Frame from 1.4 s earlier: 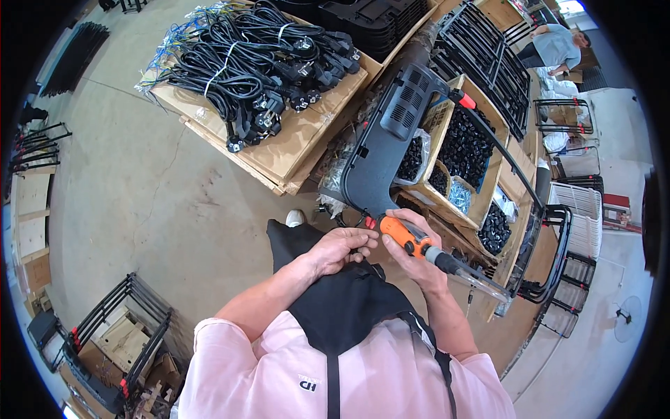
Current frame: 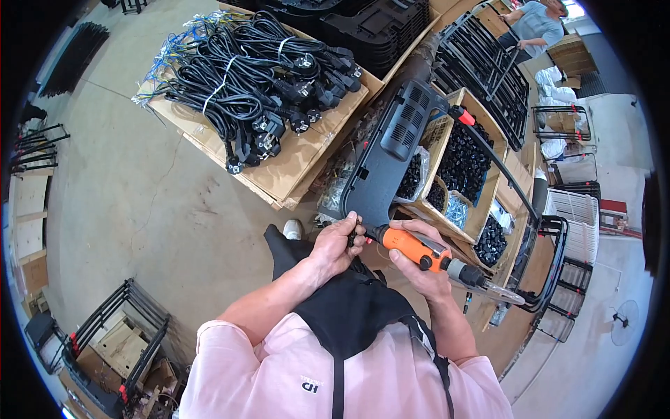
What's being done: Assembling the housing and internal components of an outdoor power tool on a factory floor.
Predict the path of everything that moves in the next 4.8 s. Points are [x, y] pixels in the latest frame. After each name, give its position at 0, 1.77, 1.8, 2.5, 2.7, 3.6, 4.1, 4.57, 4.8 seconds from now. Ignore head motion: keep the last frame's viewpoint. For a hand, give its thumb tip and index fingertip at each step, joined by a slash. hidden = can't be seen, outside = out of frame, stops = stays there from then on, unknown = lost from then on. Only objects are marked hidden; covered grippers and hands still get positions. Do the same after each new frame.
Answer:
orange pneumatic screwdriver: [421, 250] [425, 212] [427, 211] [507, 159] [510, 125] [481, 100] [495, 103] [502, 110] [499, 110]
handful of small black screws: [353, 238] [341, 216] [343, 215] [430, 172] [433, 176] [433, 146] [433, 131] [436, 122] [436, 124]
left hand: [351, 213]/[359, 221] [348, 195]/[357, 204] [350, 189]/[359, 199] [428, 153]/[439, 162] [434, 159]/[441, 166] [439, 130]/[442, 135] [429, 112]/[438, 117] [433, 103]/[441, 108] [435, 105]/[443, 110]
right hand: [393, 254]/[404, 224] [392, 213]/[409, 184] [397, 215]/[415, 184] [487, 155]/[498, 136] [495, 120]/[502, 108] [469, 101]/[470, 93] [481, 101]/[484, 88] [489, 108]/[491, 94] [486, 109]/[488, 95]

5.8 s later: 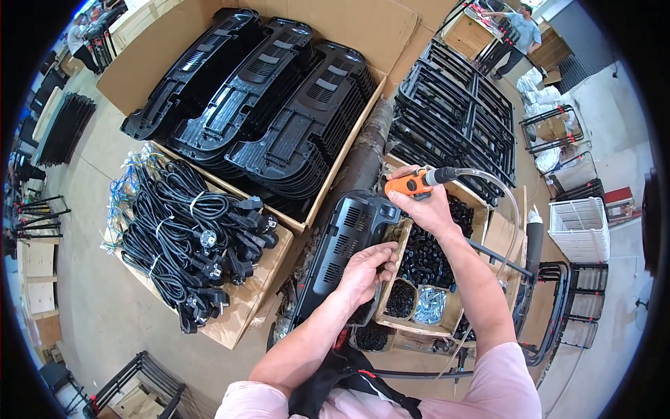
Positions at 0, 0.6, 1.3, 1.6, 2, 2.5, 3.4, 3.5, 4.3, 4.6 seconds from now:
orange pneumatic screwdriver: [412, 183] [426, 198] [413, 220] [389, 205] [377, 200] [397, 211] [499, 345] [501, 347] [490, 341] [472, 310]
handful of small black screws: hidden [365, 252] [357, 242] [366, 263] [363, 298] [340, 315] hidden hidden hidden hidden
left hand: [388, 248]/[396, 248] [361, 229]/[371, 232] [345, 221]/[359, 222] [361, 246]/[373, 246] [358, 282]/[371, 283] [337, 300]/[347, 300] [377, 324]/[368, 320] [381, 326]/[371, 323] [404, 258]/[406, 245] [413, 250]/[408, 240]
right hand: [391, 195]/[395, 179] [401, 207]/[409, 178] [385, 232]/[393, 197] [366, 216]/[375, 185] [352, 214]/[358, 196] [366, 220]/[381, 189] [489, 345]/[501, 327] [491, 345]/[502, 327] [482, 338]/[488, 325] [464, 306]/[469, 295]

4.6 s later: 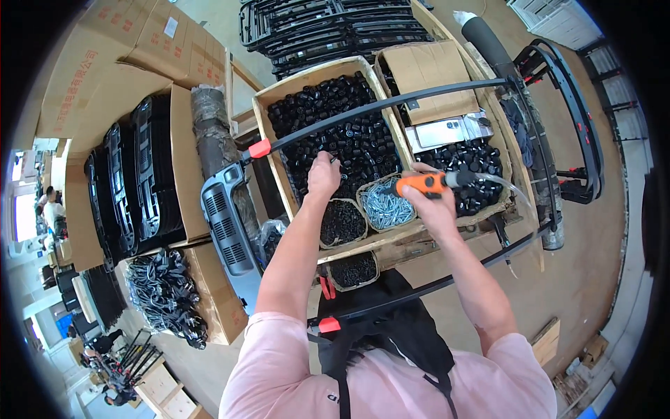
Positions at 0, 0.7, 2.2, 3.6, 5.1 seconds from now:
orange pneumatic screwdriver: [424, 184] [384, 166] stops
left hand: [334, 163]/[325, 158] [311, 256]/[317, 253] [324, 259]/[335, 260] [264, 325]/[269, 313] [270, 283]/[281, 281]
right hand: [403, 189]/[411, 168] [385, 208]/[387, 200] [356, 248]/[346, 245] [253, 298]/[248, 292] [265, 288]/[262, 280]

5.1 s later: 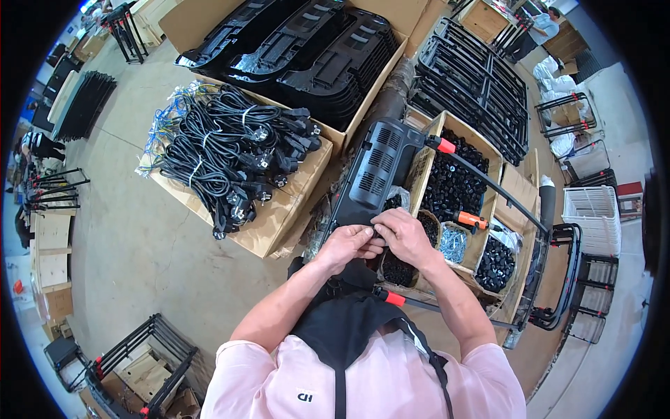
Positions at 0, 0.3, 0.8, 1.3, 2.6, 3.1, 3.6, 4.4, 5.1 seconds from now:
orange pneumatic screwdriver: [472, 220] [472, 220] [472, 220] [472, 220] [472, 220] [472, 220] [456, 201] [492, 218] [474, 190]
handful of small black screws: hidden hidden hidden hidden hidden [419, 233] [418, 225] [417, 211] [408, 191]
left hand: [371, 230]/[378, 236] [370, 210]/[382, 218] [364, 227]/[374, 229] [380, 228]/[387, 231] [414, 212]/[413, 219] [419, 220]/[425, 224] [423, 236]/[424, 238] [418, 191]/[427, 197] [409, 169]/[421, 173]
right hand: [378, 231]/[378, 222] [382, 207]/[382, 196] [365, 149]/[364, 139] [407, 177]/[405, 168] [420, 232]/[417, 228] [453, 226]/[450, 224] [441, 199]/[452, 191] [476, 213]/[485, 197] [460, 188]/[470, 173]

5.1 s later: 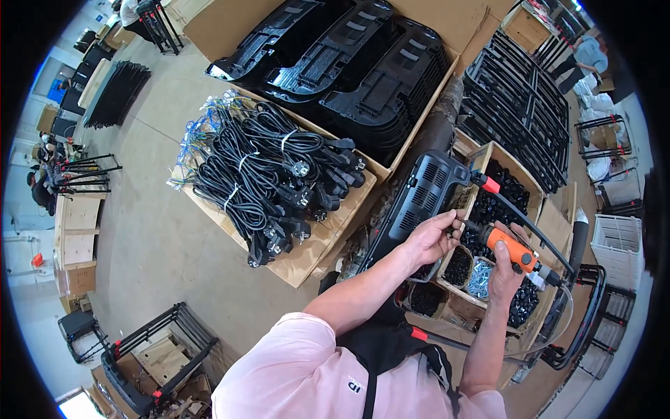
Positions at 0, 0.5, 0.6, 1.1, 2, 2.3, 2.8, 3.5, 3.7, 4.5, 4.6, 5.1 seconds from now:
orange pneumatic screwdriver: [513, 249] [498, 201] [490, 194] [463, 176] [449, 163] [468, 200] [470, 211] [461, 204] [456, 197] [453, 204] [456, 234] [450, 281]
handful of small black screws: [448, 231] [447, 246] [444, 244] [432, 237] [412, 224] [410, 217] [412, 219] [414, 223] [416, 238] [401, 256] [399, 258] [389, 269]
left hand: [452, 209]/[464, 214] [451, 226]/[460, 230] [448, 225]/[458, 228] [424, 215]/[431, 215] [409, 201]/[421, 205] [403, 197]/[416, 198] [406, 200]/[419, 200] [408, 202]/[422, 204] [415, 216]/[429, 219] [400, 246]/[411, 250] [396, 243]/[406, 248] [388, 248]/[400, 251]
right hand: [500, 243]/[512, 226] [480, 197]/[494, 180] [468, 191]/[483, 172] [442, 177]/[454, 157] [430, 170]/[438, 151] [445, 200]/[458, 174] [448, 212]/[462, 187] [439, 204]/[454, 181] [436, 198]/[451, 175] [430, 207]/[445, 182] [434, 233]/[450, 207] [429, 279]/[448, 251]

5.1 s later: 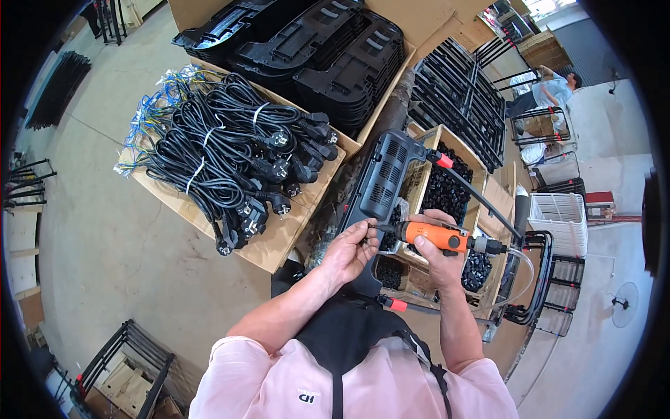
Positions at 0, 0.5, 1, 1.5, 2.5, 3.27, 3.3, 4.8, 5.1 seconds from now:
orange pneumatic screwdriver: [438, 237] [409, 243] [399, 243] [413, 248] [402, 265] [396, 289] [406, 295] [422, 288] [422, 288]
handful of small black screws: [363, 242] hidden hidden hidden [346, 268] hidden hidden hidden hidden
left hand: [361, 221]/[372, 223] [358, 257]/[367, 265] [352, 262]/[360, 264] [343, 251]/[352, 257] [346, 251]/[356, 248] [360, 266]/[372, 264] [362, 266]/[374, 265] [410, 296]/[386, 297] [426, 306]/[422, 299]
right hand: [416, 240]/[428, 214] [384, 247]/[395, 222] [371, 247]/[377, 227] [383, 253]/[394, 226] [376, 269]/[388, 243] [382, 285]/[391, 257] [393, 292]/[404, 264] [434, 327]/[426, 326] [477, 190]/[479, 183]

